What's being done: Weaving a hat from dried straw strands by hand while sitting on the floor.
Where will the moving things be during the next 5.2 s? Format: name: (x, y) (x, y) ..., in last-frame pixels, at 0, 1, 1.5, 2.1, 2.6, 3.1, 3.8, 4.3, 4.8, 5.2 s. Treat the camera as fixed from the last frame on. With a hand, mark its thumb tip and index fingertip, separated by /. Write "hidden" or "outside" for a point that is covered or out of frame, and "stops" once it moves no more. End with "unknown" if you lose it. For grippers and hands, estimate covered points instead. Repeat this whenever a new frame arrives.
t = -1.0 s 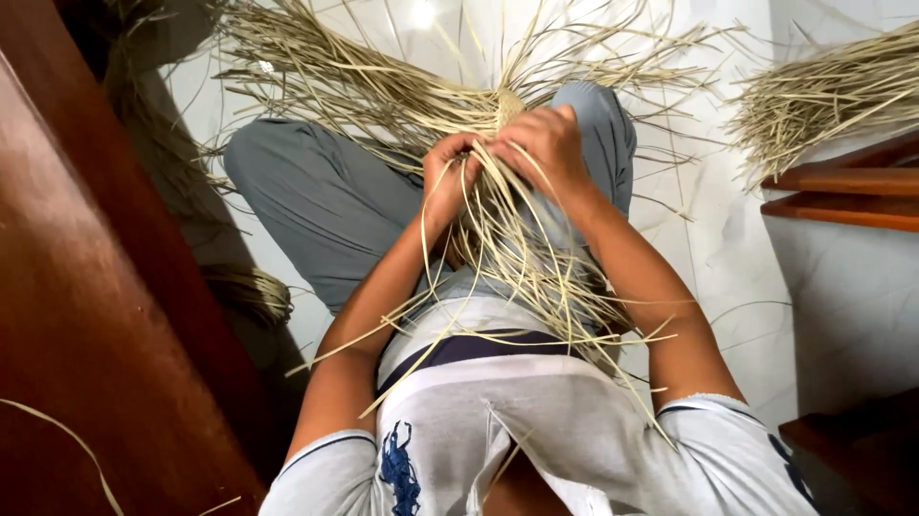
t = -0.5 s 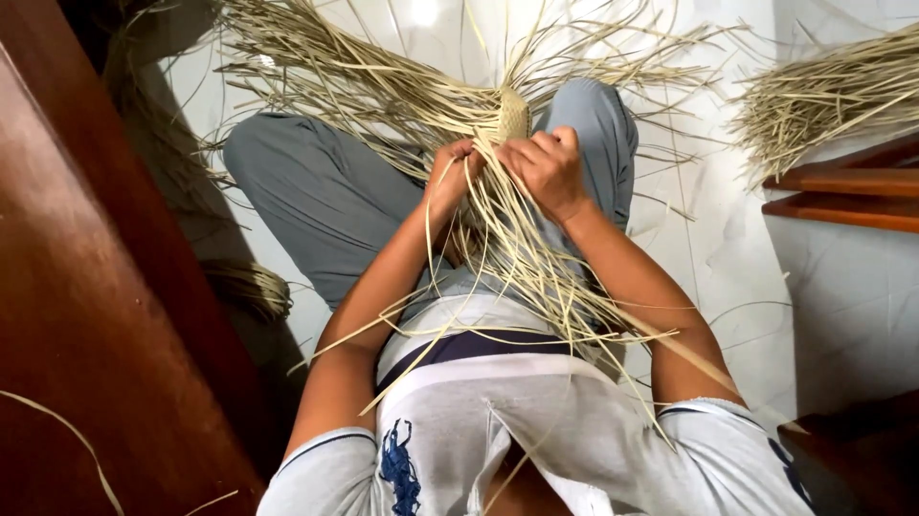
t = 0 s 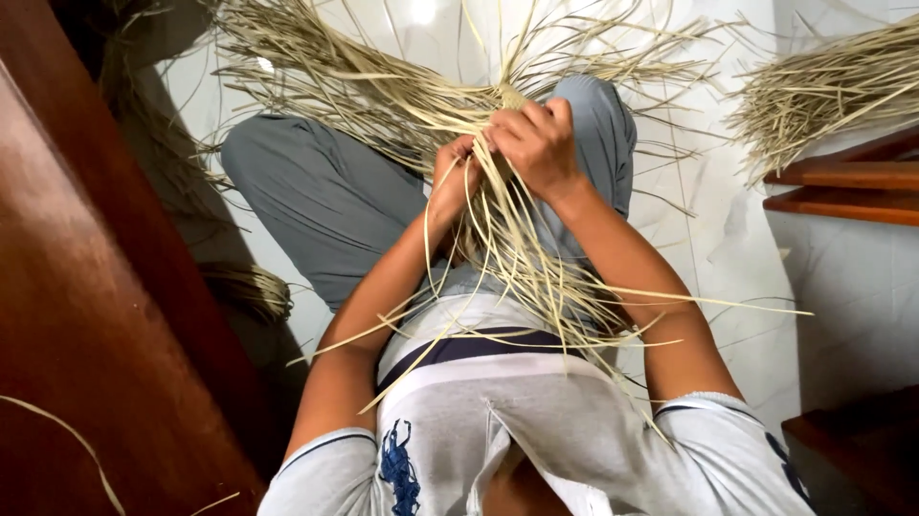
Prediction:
partly woven straw hat with long loose strands: (498, 115) (492, 116) (490, 118) (489, 114) (479, 113) (466, 113) (454, 105) (468, 135) (488, 135) (486, 125)
left hand: (492, 147)/(491, 154) (493, 153)/(481, 141) (491, 151)/(481, 149) (468, 146)/(473, 142) (455, 127)/(458, 110) (411, 66)/(415, 75) (388, 119)/(408, 166) (412, 48)/(436, 82) (378, 83)/(397, 102) (469, 132)/(461, 137)
right hand: (488, 125)/(495, 135) (494, 145)/(490, 146) (478, 139)/(479, 130) (507, 154)/(501, 154) (466, 190)/(448, 164) (545, 241)/(547, 215) (524, 152)/(579, 103) (453, 215)/(476, 225) (463, 200)/(489, 201) (452, 230)/(482, 225)

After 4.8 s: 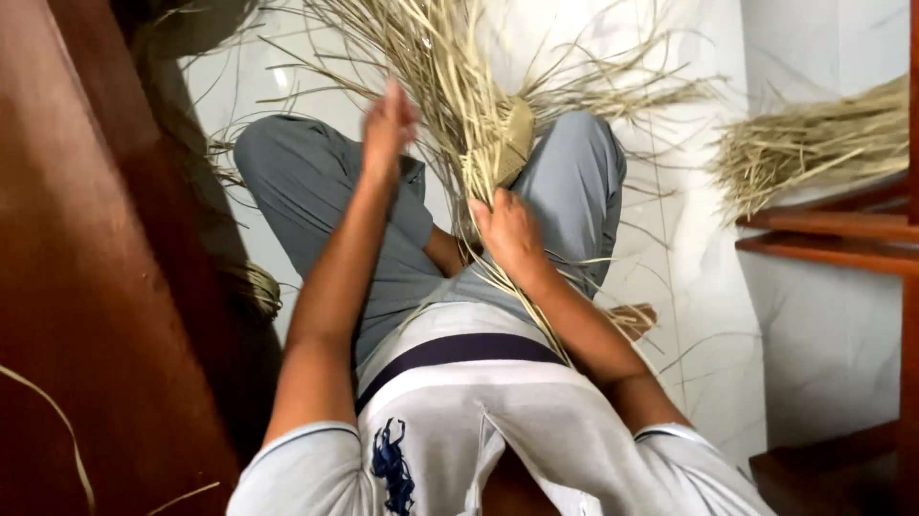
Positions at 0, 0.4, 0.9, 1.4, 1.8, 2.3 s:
left hand: (399, 84)/(413, 104) (482, 140)/(472, 144) (504, 154)/(491, 144) (505, 162)/(494, 155) (508, 165)/(498, 162) (494, 129)/(472, 165)
right hand: (473, 204)/(497, 207) (460, 233)/(487, 230) (512, 149)/(510, 142) (503, 157)/(511, 149) (472, 123)/(478, 123) (519, 155)/(522, 177)

